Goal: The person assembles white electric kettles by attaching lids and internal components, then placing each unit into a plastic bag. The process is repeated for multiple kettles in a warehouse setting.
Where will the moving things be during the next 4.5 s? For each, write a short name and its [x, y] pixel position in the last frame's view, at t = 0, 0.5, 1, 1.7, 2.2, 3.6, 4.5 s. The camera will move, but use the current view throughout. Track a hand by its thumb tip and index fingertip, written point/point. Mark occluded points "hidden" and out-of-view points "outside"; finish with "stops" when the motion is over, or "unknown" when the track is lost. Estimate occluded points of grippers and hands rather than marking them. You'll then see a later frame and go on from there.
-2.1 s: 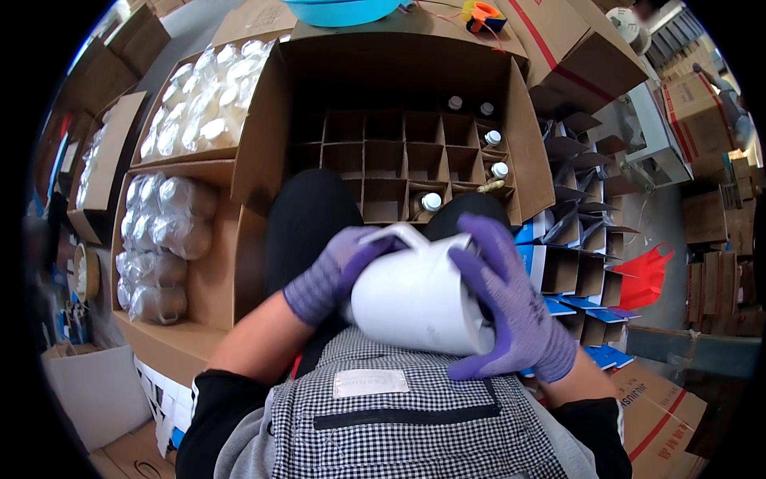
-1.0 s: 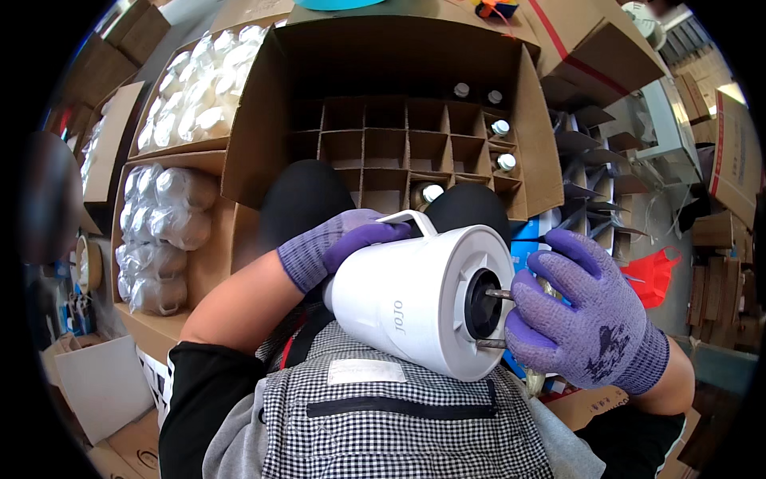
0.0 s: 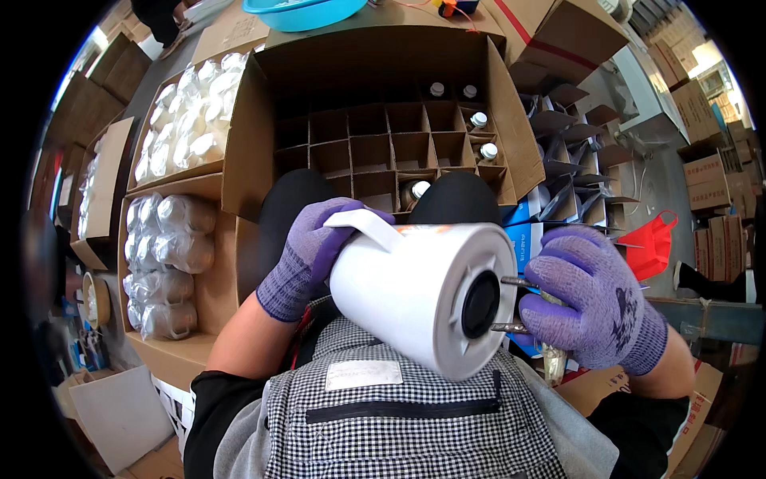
white kettle (first): [419, 293] [433, 306] [428, 296] [399, 202] [402, 196] [397, 219] [397, 219]
two-pronged metal tool: [545, 321] [534, 337] [537, 327] [491, 161] hidden hidden hidden
clear plastic bag: [182, 250] [182, 250] [182, 250] [182, 250] [182, 250] [242, 27] [402, 98]
left hand: [366, 222]/[380, 225] [380, 230]/[394, 229] [378, 227]/[382, 234] [357, 230]/[352, 219] [379, 270]/[365, 258] outside [359, 95]/[360, 100]
right hand: [531, 327]/[524, 309] [527, 339]/[524, 327] [526, 327]/[518, 319] [494, 164]/[491, 157] [485, 174]/[480, 167] [265, 127]/[265, 69] [433, 104]/[443, 87]

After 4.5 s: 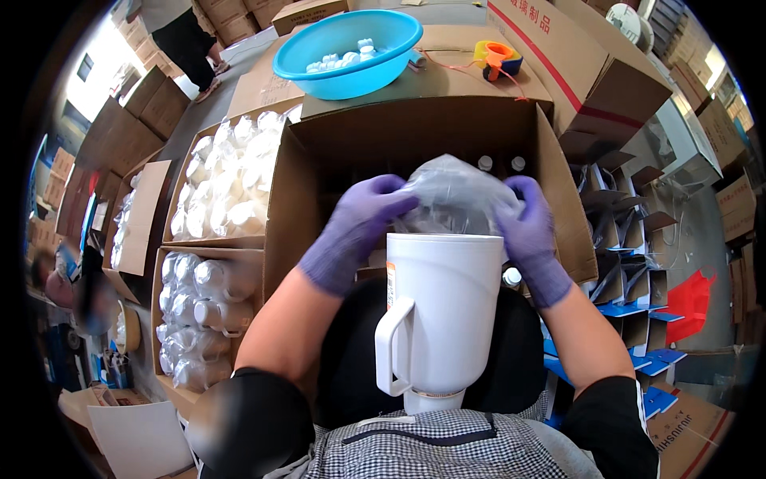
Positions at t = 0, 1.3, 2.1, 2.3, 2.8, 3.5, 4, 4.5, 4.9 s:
white kettle (first): [443, 317] [443, 317] [443, 317] [443, 317] [422, 324] [617, 311] [609, 320] hidden hidden
clear plastic bag: [455, 194] [441, 213] [450, 280] [455, 341] [442, 351] [622, 308] [611, 317] hidden hidden
white cup-shaped lid: [205, 313] [205, 313] [205, 313] [205, 313] [205, 313] [205, 313] [205, 313] [217, 310] [230, 298]
left hand: [410, 200]/[411, 201] [380, 284]/[392, 279] [371, 414]/[373, 397] [382, 461]/[382, 451] [372, 462]/[371, 452] [403, 418]/[419, 401] [258, 346]/[257, 334] [244, 317]/[239, 326] [234, 344]/[230, 349]
right hand: [490, 206]/[500, 183] [532, 293]/[518, 282] [502, 411]/[498, 395] [510, 454]/[502, 441] [469, 372]/[460, 356] [636, 336]/[634, 329] [610, 328]/[609, 316] [587, 357]/[588, 342] [374, 355]/[375, 269]

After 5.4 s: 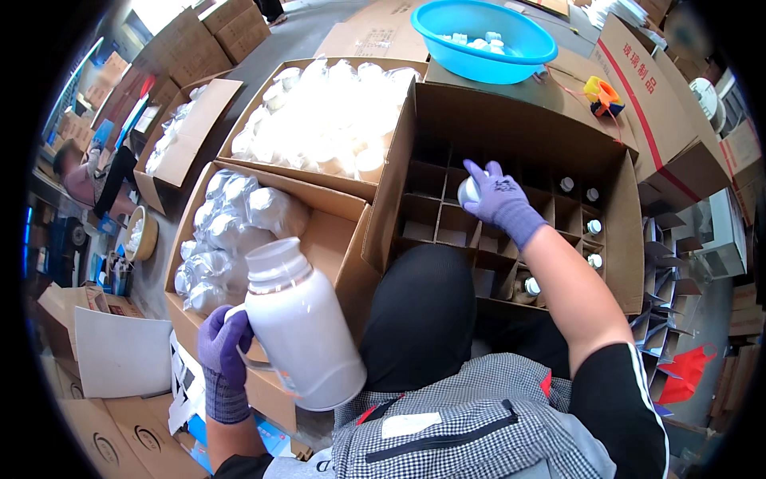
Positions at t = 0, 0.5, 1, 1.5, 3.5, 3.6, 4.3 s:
white kettle (second): [303, 329] [454, 285] [437, 401] [393, 414] [344, 305] [349, 293] [354, 262]
white cup-shaped lid: [470, 192] [485, 209] stops
round white kettle base with black centre: hidden hidden [517, 440] [515, 395] [427, 400] [431, 399] [420, 389]
left hand: [239, 312]/[249, 320] [399, 342]/[406, 328] [403, 346]/[404, 343] [487, 403]/[518, 387] [405, 353]/[430, 329] [404, 345]/[432, 324] [404, 319]/[427, 313]
right hand: [463, 208]/[466, 164] [547, 293]/[501, 253] [499, 449]/[529, 407] [527, 370]/[505, 357] [456, 401]/[455, 369] [462, 399]/[462, 370] [455, 400]/[443, 376]

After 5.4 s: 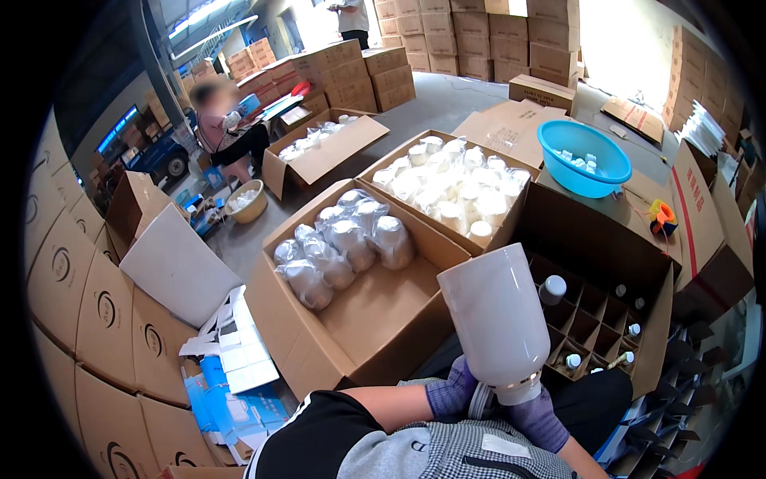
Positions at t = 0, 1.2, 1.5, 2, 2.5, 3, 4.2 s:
white kettle (second): [497, 321] [478, 323] [456, 334] [495, 356] [477, 342] [480, 356] [501, 363]
round white kettle base with black centre: [482, 401] [467, 406] [518, 380] [572, 345] [602, 320] stops
silver glass liner with white stopper: [569, 362] [569, 362] [569, 362] [569, 362] [569, 362] [568, 357] [592, 435]
left hand: [501, 362]/[512, 355] [478, 349]/[499, 356] [483, 367]/[501, 373] [499, 353]/[516, 361] [450, 288]/[459, 293] [461, 299]/[469, 306] [497, 313]/[501, 317]
right hand: [499, 396]/[497, 379] [478, 398]/[479, 380] [485, 403]/[493, 383] [498, 386]/[492, 373] [599, 325]/[616, 310] [560, 363]/[573, 352] [605, 460]/[615, 432]

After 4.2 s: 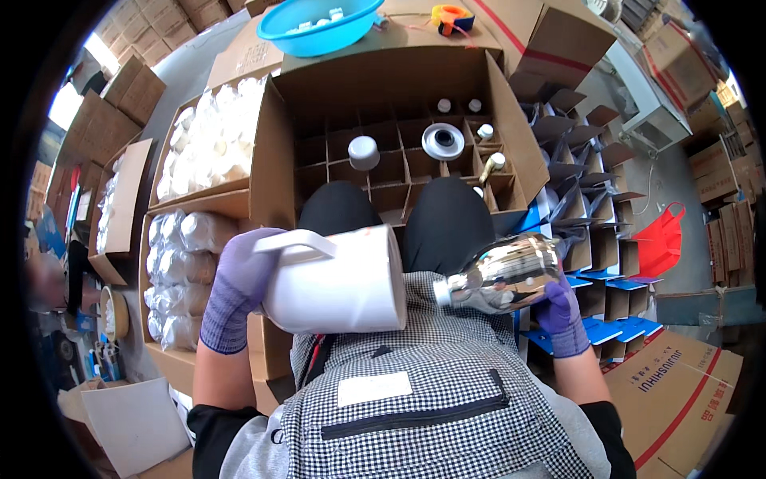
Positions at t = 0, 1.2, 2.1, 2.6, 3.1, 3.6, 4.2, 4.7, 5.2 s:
white kettle (second): [335, 281] [528, 285] [544, 293] [539, 268] [525, 274] [515, 248] [337, 169] [358, 169] [414, 271]
white cup-shaped lid: [364, 152] [364, 152] [364, 152] [359, 145] [471, 213] [444, 225] hidden hidden hidden
round white kettle base with black centre: [443, 141] [443, 141] [443, 141] [443, 141] [443, 141] [443, 141] [436, 142] [504, 227] [499, 270]
silver glass liner with white stopper: [503, 275] [503, 284] [524, 308] [519, 253] hidden hidden [332, 134] [356, 137] hidden
left hand: [284, 245]/[298, 240] [506, 342]/[494, 221] [519, 341]/[524, 222] [379, 156]/[368, 128] [459, 220]/[471, 187] [446, 280]/[481, 212] [325, 174]/[338, 158] [342, 188]/[344, 173] [354, 233]/[375, 225]
right hand: [544, 287]/[534, 245] [524, 248]/[511, 218] [534, 247]/[523, 221] [543, 269]/[536, 248] [530, 270]/[522, 250] [536, 249]/[515, 232] [430, 168]/[426, 132] [520, 202]/[509, 187] [481, 304]/[509, 239]

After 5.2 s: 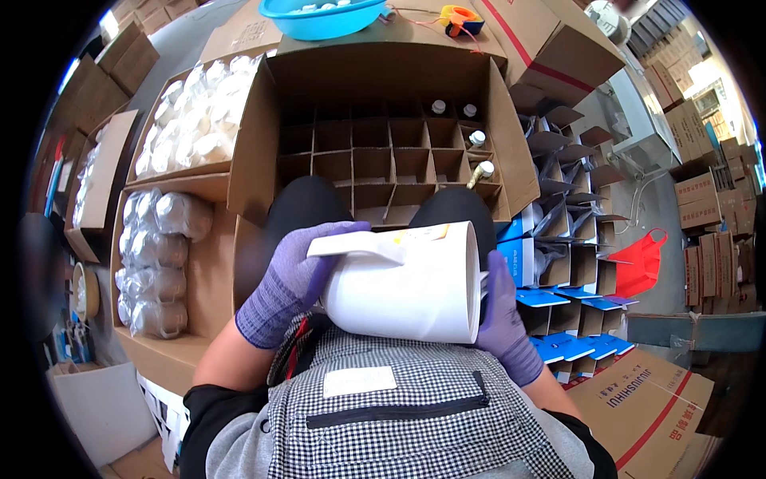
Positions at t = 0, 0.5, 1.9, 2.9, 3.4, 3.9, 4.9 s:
white kettle (second): [401, 283] [398, 322] [424, 283] [405, 269] [412, 281] [425, 307] [446, 256]
two-pronged metal tool: [475, 178] [475, 178] [475, 178] [477, 174] [492, 168] [535, 328] [540, 265]
white cup-shaped lid: hidden [312, 312] hidden hidden hidden [340, 299] hidden
round white kettle base with black centre: [482, 285] [476, 340] [508, 275] [451, 261] [459, 273] [496, 303] hidden
left hand: [343, 239]/[364, 229] [385, 272]/[395, 255] [371, 246]/[374, 231] [356, 233]/[368, 238] [379, 221]/[392, 229] [404, 224]/[414, 241] [388, 233]/[391, 220]
right hand: [460, 316]/[496, 254] [462, 410]/[453, 321] [504, 234]/[465, 214] [465, 185]/[470, 150] [490, 175]/[486, 163] [515, 329]/[516, 310] [509, 272]/[503, 270]

